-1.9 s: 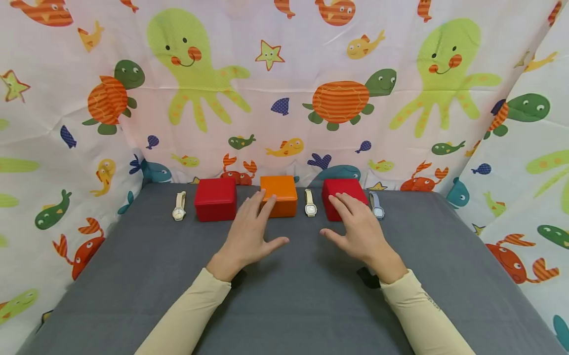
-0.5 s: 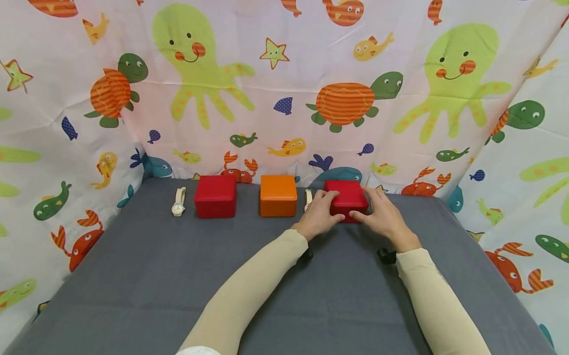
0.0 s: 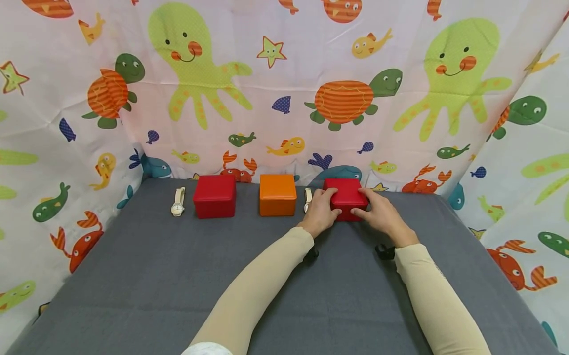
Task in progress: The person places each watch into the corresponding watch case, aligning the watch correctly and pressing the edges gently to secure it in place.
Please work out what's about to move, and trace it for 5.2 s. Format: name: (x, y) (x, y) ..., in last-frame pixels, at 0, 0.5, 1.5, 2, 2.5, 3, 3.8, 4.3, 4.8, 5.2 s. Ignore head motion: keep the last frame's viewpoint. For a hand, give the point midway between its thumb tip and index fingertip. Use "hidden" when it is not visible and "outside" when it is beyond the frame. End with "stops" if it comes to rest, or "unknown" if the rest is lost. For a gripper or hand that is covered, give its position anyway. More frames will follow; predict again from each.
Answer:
red watch case: (345, 199) (345, 200) (347, 224) (346, 230) stops
left hand: (341, 199) (340, 200) (340, 224) (338, 230) (332, 235) stops
right hand: (357, 200) (356, 203) (357, 230) (357, 237) (359, 238) (358, 233) (360, 231) (355, 233) (349, 239) (349, 241)

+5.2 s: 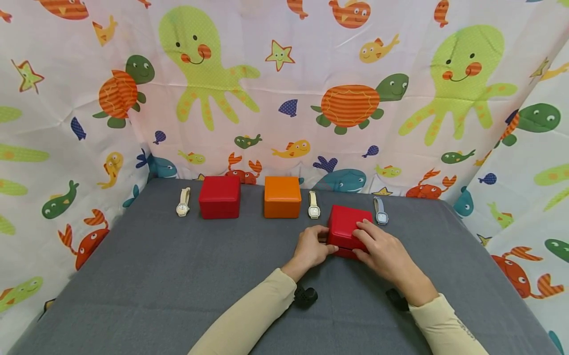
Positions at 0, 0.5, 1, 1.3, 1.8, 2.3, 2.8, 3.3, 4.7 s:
left hand: (335, 237) (336, 237) (335, 237) (336, 238) (335, 237) (336, 238) (336, 238) (336, 239) (347, 230)
right hand: (354, 244) (356, 245) (356, 240) (358, 237) (361, 217) (362, 204) (364, 194) (363, 190) (388, 197)

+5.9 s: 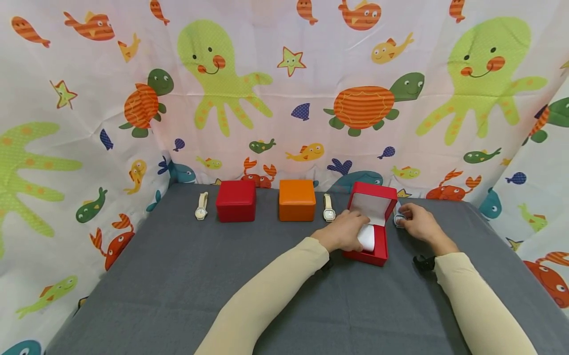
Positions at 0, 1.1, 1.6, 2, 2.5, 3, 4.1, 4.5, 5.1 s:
blue-gray wristwatch: (399, 218) (395, 217) (393, 222) (390, 230) (373, 232) (359, 232) (348, 221) (350, 219) (349, 216)
white watch cushion: (365, 238) (368, 238) (359, 236) (350, 237) (348, 236) (344, 237) (336, 224) stops
left hand: (368, 234) (371, 236) (360, 234) (349, 235) (347, 233) (344, 234) (335, 221) stops
right hand: (398, 215) (394, 213) (395, 219) (392, 225) (373, 224) (359, 223) (351, 226) (352, 223) (352, 221)

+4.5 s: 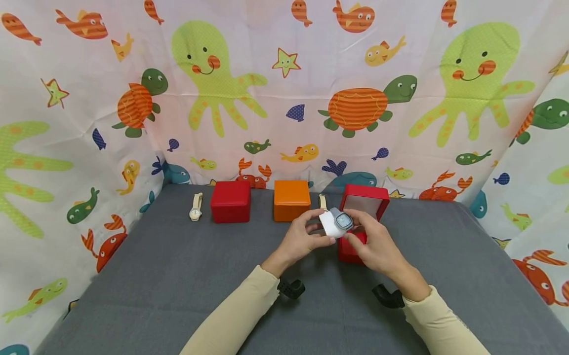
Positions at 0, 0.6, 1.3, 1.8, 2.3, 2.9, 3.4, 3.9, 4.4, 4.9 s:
blue-gray wristwatch: (343, 221) (343, 218) (343, 219) (342, 223) (344, 233) (344, 236) (346, 234) (346, 234) (339, 240) (340, 237)
white watch cushion: (332, 224) (331, 224) (332, 224) (330, 223) (334, 229) (336, 232) (337, 231) (337, 232) (339, 237) (341, 235)
left hand: (330, 224) (331, 223) (330, 223) (329, 222) (332, 225) (333, 229) (334, 228) (335, 230) stops
right hand: (346, 224) (346, 222) (345, 223) (346, 225) (346, 231) (347, 234) (348, 233) (347, 234) (341, 237) (342, 237)

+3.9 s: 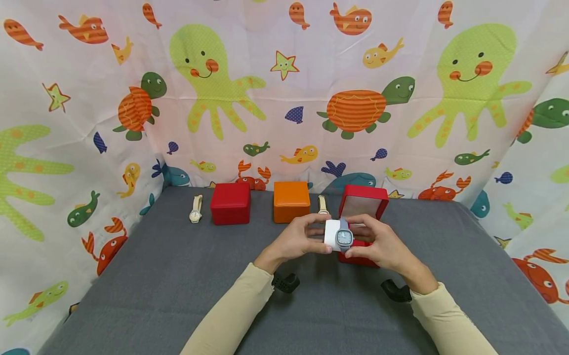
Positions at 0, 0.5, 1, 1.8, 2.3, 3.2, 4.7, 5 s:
blue-gray wristwatch: (344, 237) (335, 245) (338, 242) (343, 233) (342, 233) (353, 239) (364, 238) (364, 239)
white watch cushion: (335, 235) (337, 241) (339, 239) (340, 238) (340, 237) (352, 240) (363, 241) (363, 242)
left hand: (333, 232) (336, 237) (336, 235) (341, 237) (339, 236) (349, 234) (359, 236) (359, 235)
right hand: (345, 236) (339, 239) (340, 239) (343, 233) (344, 235) (355, 237) (366, 237) (366, 238)

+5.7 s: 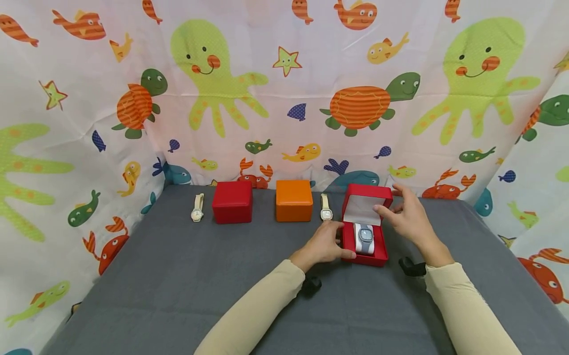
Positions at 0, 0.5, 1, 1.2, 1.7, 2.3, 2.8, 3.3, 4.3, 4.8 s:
red watch case: (365, 226) (365, 226) (365, 228) (366, 232) (367, 236) (368, 239) (368, 239) (367, 240) (372, 236) (381, 223)
left hand: (350, 238) (350, 239) (350, 239) (350, 239) (351, 240) (351, 240) (351, 240) (351, 240) (355, 232) (365, 220)
right hand: (384, 195) (377, 194) (379, 203) (380, 213) (381, 229) (377, 244) (376, 247) (376, 250) (387, 238) (396, 224)

